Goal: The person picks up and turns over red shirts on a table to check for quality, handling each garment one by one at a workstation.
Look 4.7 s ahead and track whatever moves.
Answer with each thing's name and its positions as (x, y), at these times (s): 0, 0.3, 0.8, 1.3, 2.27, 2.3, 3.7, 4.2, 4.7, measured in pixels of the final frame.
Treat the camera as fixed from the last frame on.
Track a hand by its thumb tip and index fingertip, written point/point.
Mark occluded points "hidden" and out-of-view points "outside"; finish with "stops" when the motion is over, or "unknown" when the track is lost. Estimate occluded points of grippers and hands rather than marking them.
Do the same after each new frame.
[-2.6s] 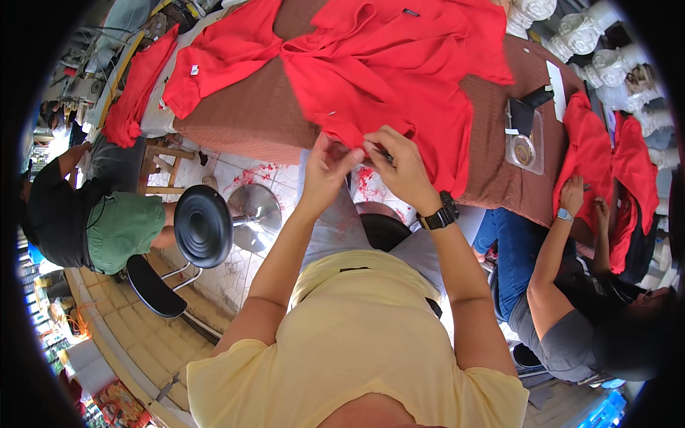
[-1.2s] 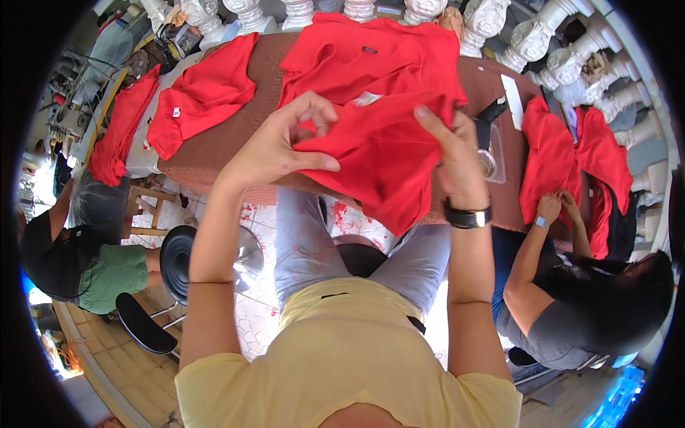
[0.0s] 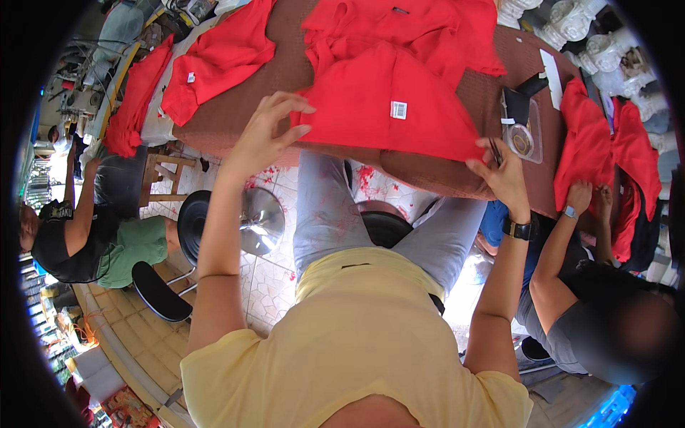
red shirt with barcode tag: (391, 80) (390, 82) (393, 83) (392, 84) (395, 89) (395, 89) (391, 94) stops
black thread snips: (496, 153) (431, 136) (427, 146) (427, 148) (429, 157) (424, 160) (410, 183) (413, 169) (388, 157)
left hand: (305, 128)/(316, 112) (386, 120)/(382, 107) (382, 115)/(378, 116) (399, 148)/(393, 139) (390, 145)/(385, 141) (389, 146)/(384, 143) (377, 154)/(374, 154) (390, 148)/(381, 140) (378, 145)/(383, 147)
right hand: (471, 157)/(474, 147) (414, 138)/(419, 126) (412, 145)/(418, 135) (411, 146)/(417, 137) (410, 148)/(412, 152) (407, 151)/(408, 157) (409, 158)/(402, 179) (401, 152)/(398, 161) (397, 153)/(388, 171)

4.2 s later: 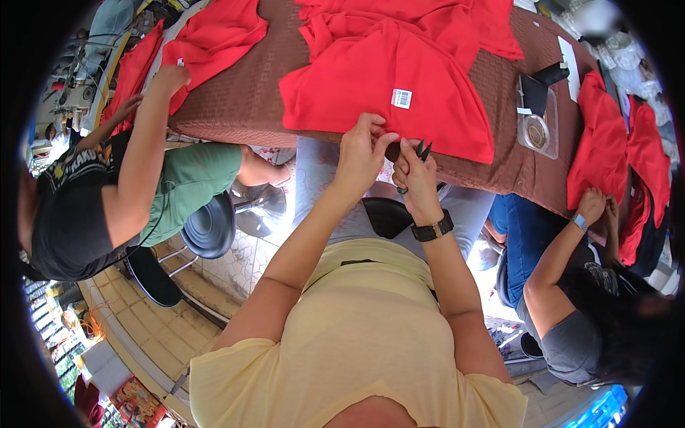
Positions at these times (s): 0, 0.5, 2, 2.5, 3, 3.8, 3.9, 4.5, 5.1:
black thread snips: (418, 158) (391, 145) (423, 156) (421, 160) (394, 158) (394, 158) (410, 178) (421, 160) (414, 162)
left hand: (393, 135)/(384, 126) (380, 131)/(385, 133) (389, 131)/(387, 126) (390, 137)/(390, 133) (382, 135)/(384, 136) (379, 154)/(381, 151) (366, 161)/(371, 152) (386, 133)/(387, 129) (386, 142)/(382, 141)
right hand: (405, 139)/(402, 149) (401, 141)/(390, 160) (411, 136)/(416, 155) (410, 141)/(411, 158) (403, 154)/(396, 170) (402, 141)/(389, 169) (416, 149)/(402, 177) (405, 143)/(412, 156) (401, 154)/(403, 168)

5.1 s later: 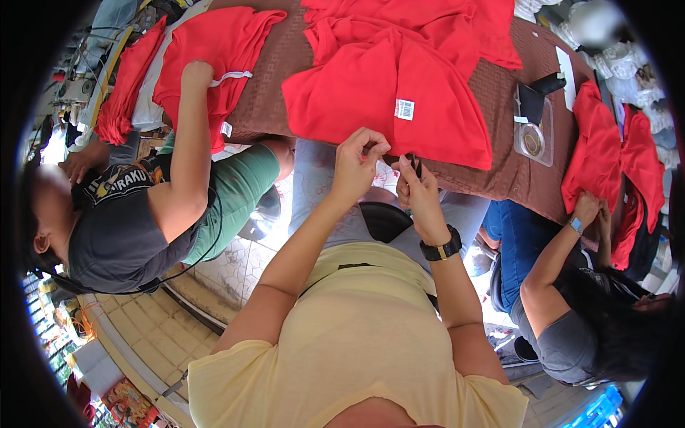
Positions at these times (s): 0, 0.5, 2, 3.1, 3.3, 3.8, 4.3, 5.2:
black thread snips: (414, 167) (422, 165) (420, 156) (421, 173) (421, 173) (393, 175) (394, 172) (428, 166)
left hand: (387, 146)/(382, 145) (393, 135)/(393, 134) (384, 129)/(388, 118) (393, 150)/(388, 148) (387, 153)/(384, 153) (381, 155)/(380, 157) (383, 159)/(381, 161) (387, 151)/(389, 154)
right hand: (401, 159)/(403, 172) (408, 148)/(411, 161) (403, 140)/(409, 159) (415, 153)/(413, 170) (415, 155)/(418, 174) (401, 158)/(385, 181) (393, 151)/(386, 174) (419, 156)/(424, 144)

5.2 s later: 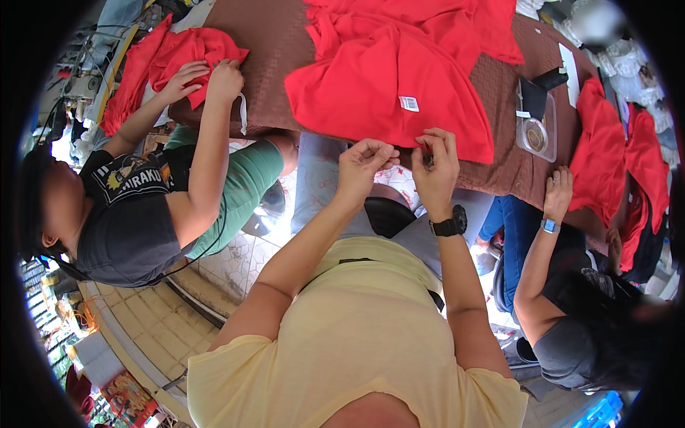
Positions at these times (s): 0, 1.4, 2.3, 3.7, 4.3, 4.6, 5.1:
black thread snips: (428, 159) (471, 146) (417, 161) (473, 167) (470, 167) (469, 164) (469, 158)
left hand: (387, 145)/(390, 148) (411, 118)/(410, 123) (412, 126)/(414, 131) (422, 177)/(422, 160) (434, 135)/(431, 134) (425, 143)/(424, 141) (439, 150)/(450, 126)
right hand: (419, 150)/(424, 137) (458, 132)/(455, 147) (425, 139)/(409, 151) (453, 162)/(463, 147) (458, 151)/(463, 139) (443, 161)/(431, 167) (453, 151)/(456, 143)

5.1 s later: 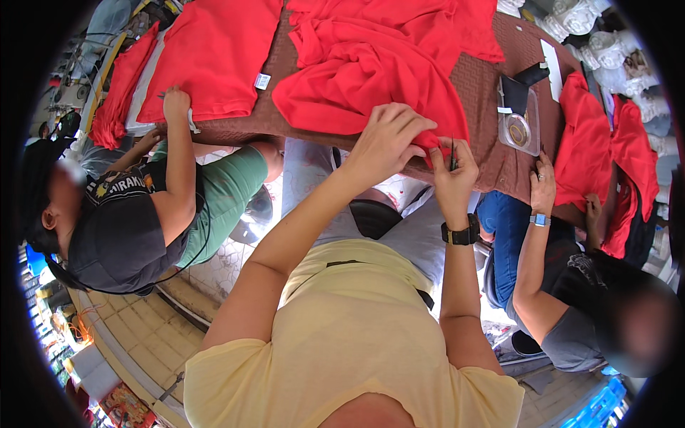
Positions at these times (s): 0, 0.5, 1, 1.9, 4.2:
black thread snips: (452, 156) (462, 167) (464, 182) (459, 180) (402, 75)
left hand: (422, 149)/(431, 125) (419, 163)/(419, 159) (403, 199)/(404, 183) (396, 198)/(398, 188) (359, 41)/(354, 43)
right hand: (436, 150)/(438, 142) (449, 161)/(451, 153) (445, 172)/(447, 168) (439, 171)/(447, 161) (389, 80)/(400, 73)

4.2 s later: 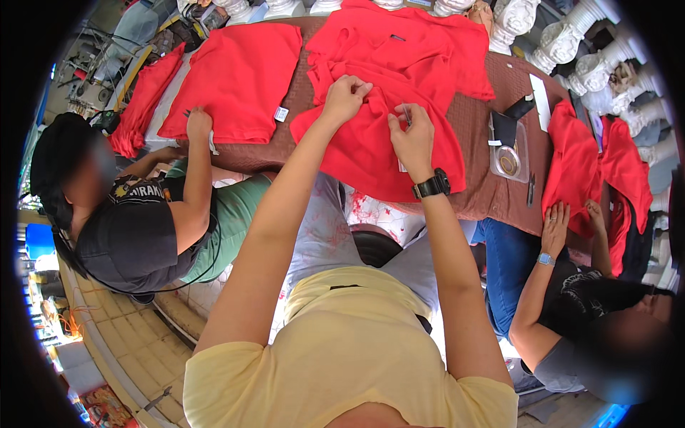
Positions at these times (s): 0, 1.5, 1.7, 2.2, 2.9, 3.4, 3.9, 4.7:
red shirt with barcode tag: (385, 107) (395, 92) (400, 84) (378, 119) (398, 107) (379, 108) (391, 130) (395, 125)
black thread snips: (406, 116) (470, 54) (495, 67) (467, 138) (405, 180) (454, 142) (487, 117) (513, 103)
left hand: (370, 84)/(365, 86) (348, 38)/(355, 30) (334, 13)/(344, 4) (268, 113)/(289, 111) (359, 151)/(396, 161) (316, 43)/(341, 45) (394, 87)/(397, 73) (277, 76)/(275, 77)
right hand: (395, 119)/(404, 113) (441, 53)/(447, 49) (449, 67)/(452, 65) (444, 135)/(452, 137) (392, 176)/(399, 157) (406, 161)/(416, 149) (473, 109)/(470, 112) (493, 93)/(491, 96)

